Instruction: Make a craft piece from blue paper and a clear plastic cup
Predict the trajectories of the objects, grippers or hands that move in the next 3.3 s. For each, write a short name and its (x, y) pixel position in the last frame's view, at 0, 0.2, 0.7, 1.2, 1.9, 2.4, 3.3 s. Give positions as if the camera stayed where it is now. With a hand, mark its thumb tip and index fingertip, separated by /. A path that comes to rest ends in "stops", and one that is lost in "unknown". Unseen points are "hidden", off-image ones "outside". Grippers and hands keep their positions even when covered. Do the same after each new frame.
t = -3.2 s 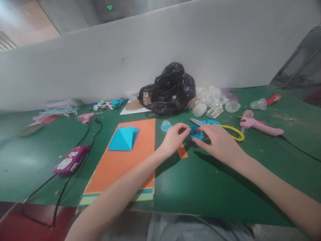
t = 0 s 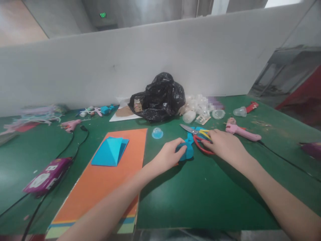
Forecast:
blue paper circle: (186, 151) (191, 154) (192, 164) (194, 170) (195, 174) (192, 166) (187, 160)
scissors with yellow and red handles: (199, 136) (191, 136) (191, 141) (191, 141) (191, 141) (184, 136) (181, 130)
clear plastic cup: hidden hidden hidden hidden (201, 132) (191, 135) (188, 138)
left hand: (189, 147)/(188, 151) (194, 152)/(195, 154) (194, 159)/(198, 153) (194, 163)/(198, 161) (198, 172)/(193, 168) (194, 164)/(191, 159) (191, 147)/(185, 134)
right hand: (207, 141)/(212, 142) (196, 142)/(203, 146) (209, 128)/(212, 122) (203, 122)/(204, 115) (201, 137)/(202, 125) (188, 139)/(189, 128) (188, 142)/(189, 131)

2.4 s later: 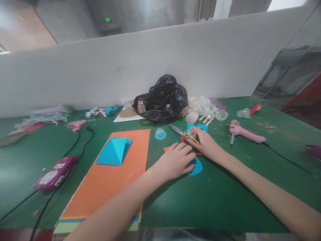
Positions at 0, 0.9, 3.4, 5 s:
blue paper circle: (195, 167) (189, 159) stops
clear plastic cup: (193, 136) (190, 138) (192, 148) (190, 145)
pink hot glue gun: (242, 131) (242, 131) (241, 130) (222, 129)
left hand: (196, 165)/(193, 159) (193, 148)/(187, 135) (199, 156)/(200, 145) (198, 153)/(196, 140)
right hand: (191, 139)/(192, 129) (190, 143)/(191, 132) (248, 134)/(248, 134) (224, 130)/(219, 130)

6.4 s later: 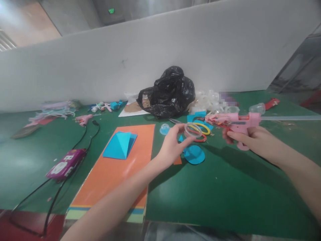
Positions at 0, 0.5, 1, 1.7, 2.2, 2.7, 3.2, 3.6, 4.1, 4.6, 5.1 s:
clear plastic cup: (192, 132) (193, 132) (193, 132) (193, 132) (194, 132) (194, 132) (193, 132) (193, 132) (193, 132) (187, 127) (185, 125)
pink hot glue gun: (240, 123) (234, 125) (234, 126) (234, 126) (234, 126) (233, 126) (236, 125) stops
left hand: (199, 136)/(193, 128) (199, 136)/(196, 127) (199, 136)/(196, 128) (199, 137)/(196, 128) (201, 137)/(197, 128) (201, 138)/(197, 128) (200, 137)/(198, 129) (200, 137)/(199, 129) (199, 137)/(198, 129) (192, 132)/(189, 123) (190, 131)/(186, 121)
right hand: (228, 132)/(229, 141) (225, 134)/(229, 145) (225, 135)/(231, 146) (225, 136)/(232, 144) (225, 137)/(232, 145) (224, 136)/(234, 146) (225, 135)/(232, 143) (225, 136)/(234, 145) (226, 136)/(233, 144) (227, 136)/(235, 142) (227, 137)/(239, 143)

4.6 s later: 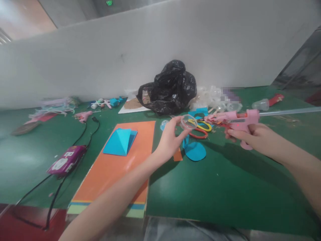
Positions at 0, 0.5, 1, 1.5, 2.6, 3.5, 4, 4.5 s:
clear plastic cup: (188, 123) (186, 122) (187, 122) (187, 122) (187, 122) (189, 125) (195, 130) (195, 130)
pink hot glue gun: (240, 121) (239, 122) (239, 122) (239, 122) (238, 122) (240, 122) (232, 125) hidden
left hand: (193, 129)/(190, 119) (191, 127)/(187, 117) (192, 127)/(188, 118) (192, 127)/(188, 118) (192, 127)/(188, 118) (194, 131)/(191, 121) (200, 136)/(195, 126) (200, 136)/(195, 126)
right hand: (229, 132)/(237, 138) (229, 133)/(241, 140) (228, 134)/(241, 142) (228, 134)/(240, 142) (228, 134)/(238, 143) (228, 130)/(229, 139) (222, 135)/(227, 146) unknown

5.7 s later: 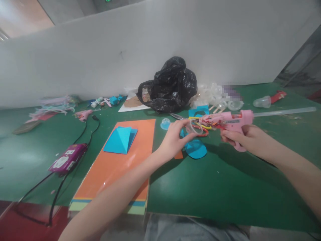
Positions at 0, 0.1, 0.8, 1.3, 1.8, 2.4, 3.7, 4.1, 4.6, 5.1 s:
clear plastic cup: (194, 127) (194, 127) (192, 125) (189, 120) (191, 125) (187, 120) (184, 118) stops
left hand: (200, 134)/(195, 123) (200, 134)/(195, 123) (197, 130)/(194, 122) (191, 124)/(191, 116) (194, 131)/(193, 120) (189, 126)/(187, 117) (188, 125)/(185, 116) stops
right hand: (222, 132)/(233, 143) (222, 132)/(233, 143) (226, 130)/(241, 142) (225, 131)/(239, 139) (225, 133)/(239, 140) (224, 133)/(241, 142) (224, 134)/(235, 143) stops

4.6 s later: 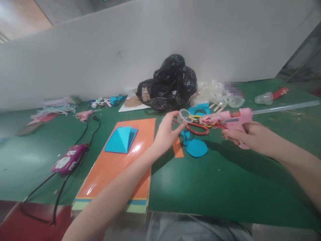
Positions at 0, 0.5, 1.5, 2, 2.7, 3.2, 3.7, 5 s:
clear plastic cup: (185, 116) (184, 117) (195, 134) (195, 142) (194, 145) (194, 146) stops
pink hot glue gun: (234, 120) (234, 120) (243, 111) (242, 112) (241, 112) (239, 113) stops
left hand: (188, 123)/(184, 115) (189, 123)/(184, 115) (202, 138)/(201, 128) (202, 146)/(204, 136) (202, 151)/(205, 138) (202, 152)/(203, 141) (200, 151)/(202, 142) (191, 152)/(200, 142)
right hand: (225, 132)/(238, 141) (225, 132)/(238, 141) (232, 119)/(243, 129) (231, 119)/(244, 131) (232, 120)/(244, 131) (229, 120)/(243, 131) (228, 121)/(241, 131) (228, 121)/(241, 129)

